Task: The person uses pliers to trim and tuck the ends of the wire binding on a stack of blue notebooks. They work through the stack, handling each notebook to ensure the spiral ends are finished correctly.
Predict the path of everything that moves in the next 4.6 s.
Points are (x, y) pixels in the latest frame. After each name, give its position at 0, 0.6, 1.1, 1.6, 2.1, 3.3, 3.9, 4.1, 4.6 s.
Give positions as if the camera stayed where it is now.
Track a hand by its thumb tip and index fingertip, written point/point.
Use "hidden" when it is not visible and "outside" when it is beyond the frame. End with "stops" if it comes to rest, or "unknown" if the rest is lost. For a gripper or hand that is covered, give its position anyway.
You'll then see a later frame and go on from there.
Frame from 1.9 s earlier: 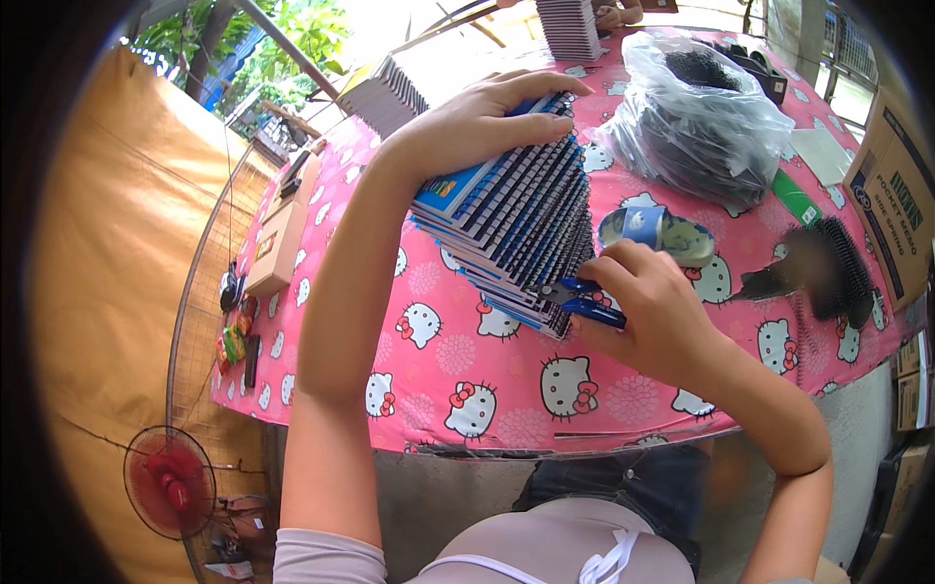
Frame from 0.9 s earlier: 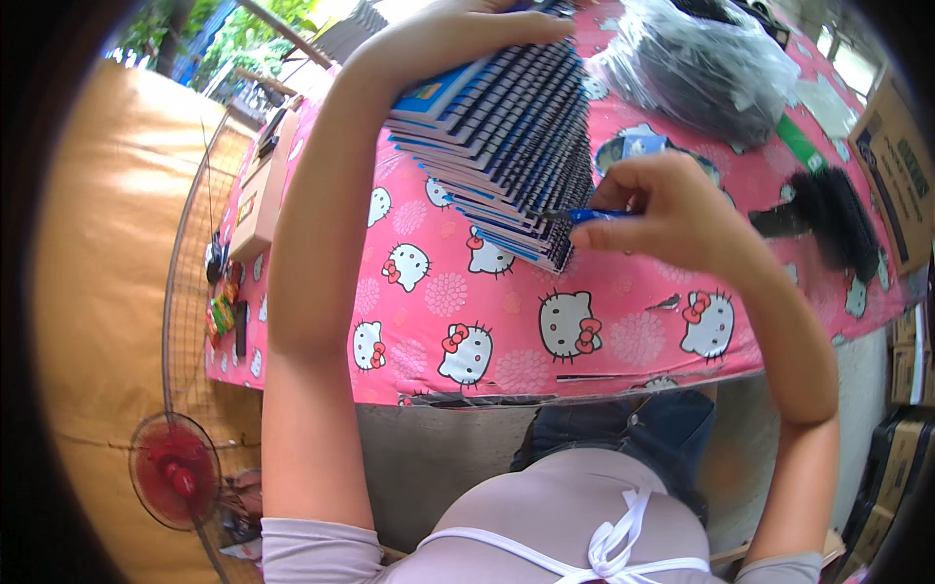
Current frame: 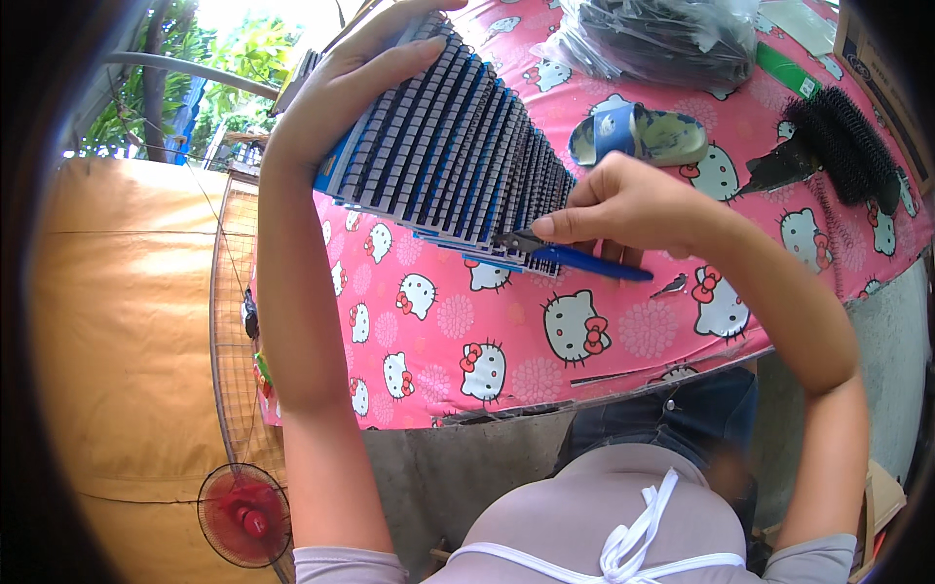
stack of blue spiral notebooks: (453, 161) (445, 161) (447, 161) (457, 155) (463, 157) (471, 154) (452, 159) (451, 157) (474, 154)
blue-handled pliers: (562, 253) (554, 241) (567, 237) (568, 244) (576, 271) (583, 267) (587, 266) (583, 250) (569, 252)
left hand: (434, 32)/(450, 10) (420, 41)/(436, 10) (415, 46)/(424, 3) (414, 43)/(422, 5) (440, 40)/outside (434, 39)/(460, 5) (388, 46)/(376, 23) (389, 45)/(376, 22) (426, 37)/outside
right hand: (548, 251)/(577, 243) (554, 264)/(567, 229) (574, 256)/(576, 208) (561, 267)/(580, 240) (549, 256)/(586, 260) (564, 261)/(588, 258) (562, 258)/(593, 257) (579, 269)/(592, 236) (566, 261)/(591, 250)

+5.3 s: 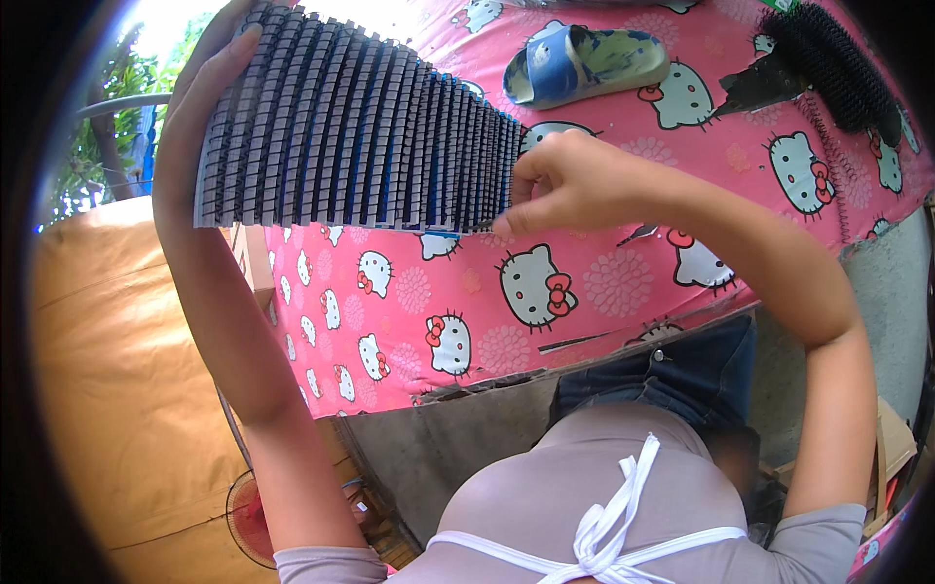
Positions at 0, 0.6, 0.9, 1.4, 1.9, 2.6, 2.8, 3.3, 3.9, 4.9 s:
stack of blue spiral notebooks: (359, 134) (359, 133) (358, 135) (362, 135) (354, 133) (360, 159) (357, 155) (361, 166) (370, 180) hidden
blue-handled pliers: (500, 226) (527, 216) (533, 213) (526, 215) (547, 215) (560, 232) (535, 221) (544, 211) (564, 228) (550, 205)
left hand: (272, 23)/outside (266, 31)/outside (257, 34)/outside (262, 29)/outside (255, 31)/outside (258, 33)/outside (253, 32)/outside (261, 47)/outside (277, 50)/outside unknown
right hand: (511, 233)/(531, 212) (519, 238)/(537, 208) (531, 237)/(542, 196) (526, 233)/(533, 191) (548, 236)/(544, 189) (525, 236)/(548, 221) (539, 237)/(539, 201) (545, 229)/(558, 198) (524, 219)/(565, 218) (557, 223)/(554, 178)

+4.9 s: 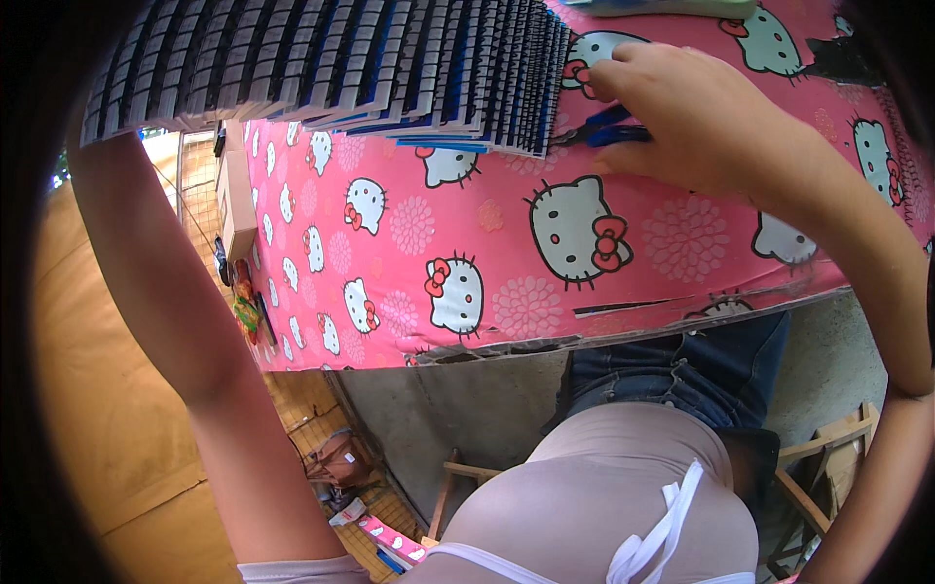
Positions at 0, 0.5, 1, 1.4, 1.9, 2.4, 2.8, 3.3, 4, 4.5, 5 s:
stack of blue spiral notebooks: hidden hidden (372, 67) (383, 68) (369, 74) (335, 36) (205, 99) outside (275, 91) (238, 121) (243, 76)
blue-handled pliers: (606, 128) (634, 151) (600, 140) (600, 137) (598, 147) (630, 164) (637, 145) (675, 153) stops
stack of yellow spiral notebooks: hidden hidden hidden hidden hidden hidden (208, 46) (208, 46) (208, 46) (208, 46) (255, 16)
right hand: (616, 151)/(617, 96) (587, 146)/(629, 144) (609, 159)/(603, 106) (612, 154)/(604, 101) (616, 158)/(599, 102) (587, 146)/(598, 105) (596, 181)/(604, 62) (548, 122)/(547, 46) (405, 126)/(387, 96) (395, 63)/(395, 5) (361, 29)/outside

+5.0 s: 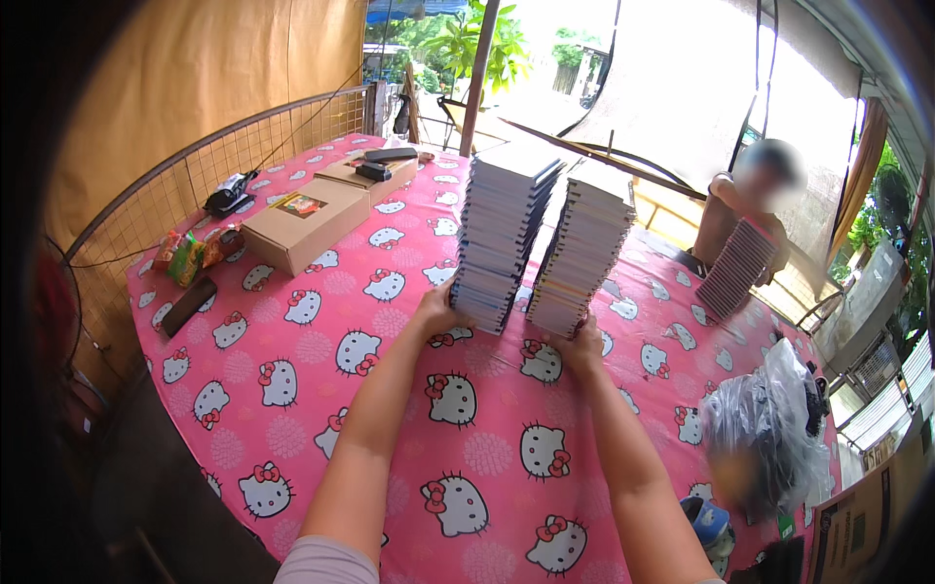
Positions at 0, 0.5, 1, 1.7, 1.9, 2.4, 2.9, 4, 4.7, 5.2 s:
stack of blue spiral notebooks: (500, 241) (528, 230) (534, 227) (513, 219) stops
left hand: (478, 327)/(471, 280) (496, 299)/(490, 272) (499, 297)/(485, 254) (464, 278)/(447, 248) (478, 297)/(459, 266) (431, 412)/(427, 379) (493, 549)/(461, 528) unknown

